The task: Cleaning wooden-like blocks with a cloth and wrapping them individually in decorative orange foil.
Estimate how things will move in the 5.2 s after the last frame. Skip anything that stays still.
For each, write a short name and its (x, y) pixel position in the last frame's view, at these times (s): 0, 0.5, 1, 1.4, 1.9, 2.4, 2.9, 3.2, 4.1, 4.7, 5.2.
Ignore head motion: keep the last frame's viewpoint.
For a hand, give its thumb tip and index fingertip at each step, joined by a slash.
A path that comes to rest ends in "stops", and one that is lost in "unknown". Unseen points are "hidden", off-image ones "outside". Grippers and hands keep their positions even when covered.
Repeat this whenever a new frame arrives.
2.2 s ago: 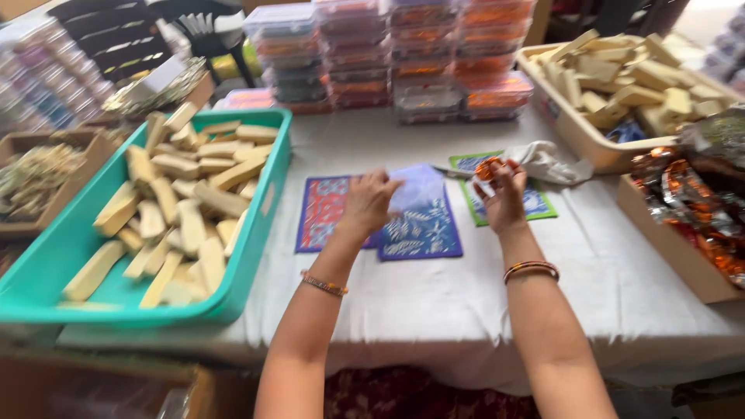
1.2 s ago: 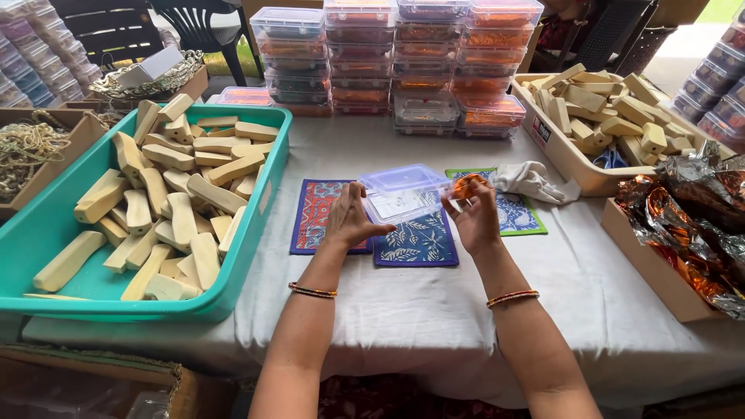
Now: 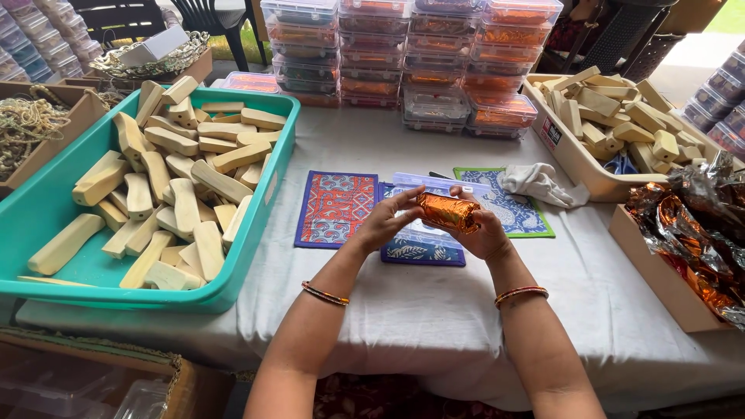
clear plastic box with lilac lid: (428, 221) (428, 221) (428, 221) (436, 223) (440, 220) (439, 214) (439, 210) (439, 206) (440, 131) (435, 84) (440, 88)
orange foil-wrapped block: (448, 212) (442, 209) (427, 201) (436, 207) (431, 210) (431, 207) (435, 207) (439, 201) (441, 126) (435, 81) (439, 85)
left hand: (422, 212)/(424, 187) (426, 221)/(421, 192) (405, 205)/(402, 188) (405, 212)/(411, 201) (413, 215)/(405, 220) (418, 219)/(409, 221) (421, 218)/(410, 220) (424, 218)/(407, 221) (416, 228)/(425, 200) (415, 223)/(414, 210) (415, 225)/(413, 211)
right hand: (475, 210)/(453, 190) (468, 206)/(452, 193) (454, 199)/(454, 196) (454, 211)/(455, 203) (445, 218)/(450, 220) (451, 214)/(451, 215) (461, 210)/(450, 211) (455, 210)/(461, 208) (455, 147)/(459, 137) (451, 95)/(451, 85) (428, 193)/(437, 172)

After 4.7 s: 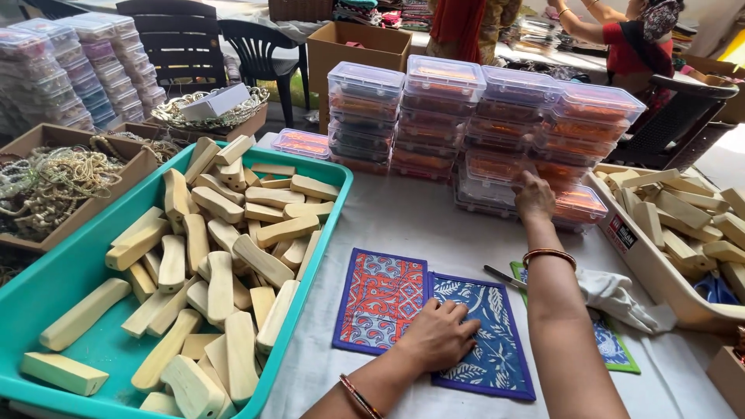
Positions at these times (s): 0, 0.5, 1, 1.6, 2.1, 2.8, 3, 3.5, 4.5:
pair of pale wooden blocks: hidden hidden hidden hidden hidden hidden hidden (186, 307) (269, 337)
left hand: (475, 344)/(474, 325) (474, 346)/(471, 325) (417, 289)/(414, 294) (220, 372)/(182, 348) (230, 389)/(213, 335) (239, 388)/(230, 339) (239, 387)/(237, 343) (212, 317)/(187, 299) (275, 371)/(266, 336)
right hand: (515, 188)/(516, 177) (486, 299)/(495, 273) (498, 303)/(500, 288) (500, 303)/(503, 289) (503, 305)/(505, 290) stops

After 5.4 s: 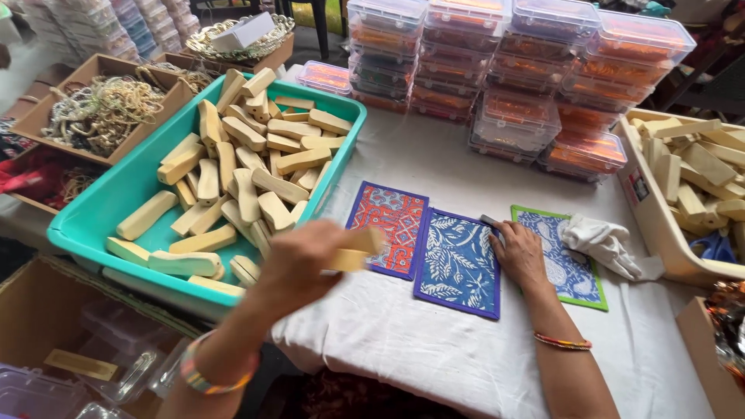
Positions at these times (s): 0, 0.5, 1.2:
pair of pale wooden blocks: (352, 249) (453, 216) (451, 216)
small dark knife: (491, 222) (499, 218) (460, 220)
left hand: (342, 269)/(346, 242) (466, 197)/(469, 199) (454, 205)/(461, 186)
right hand: (490, 236)/(496, 223) (505, 229)/(508, 219) (467, 236)/(464, 219)

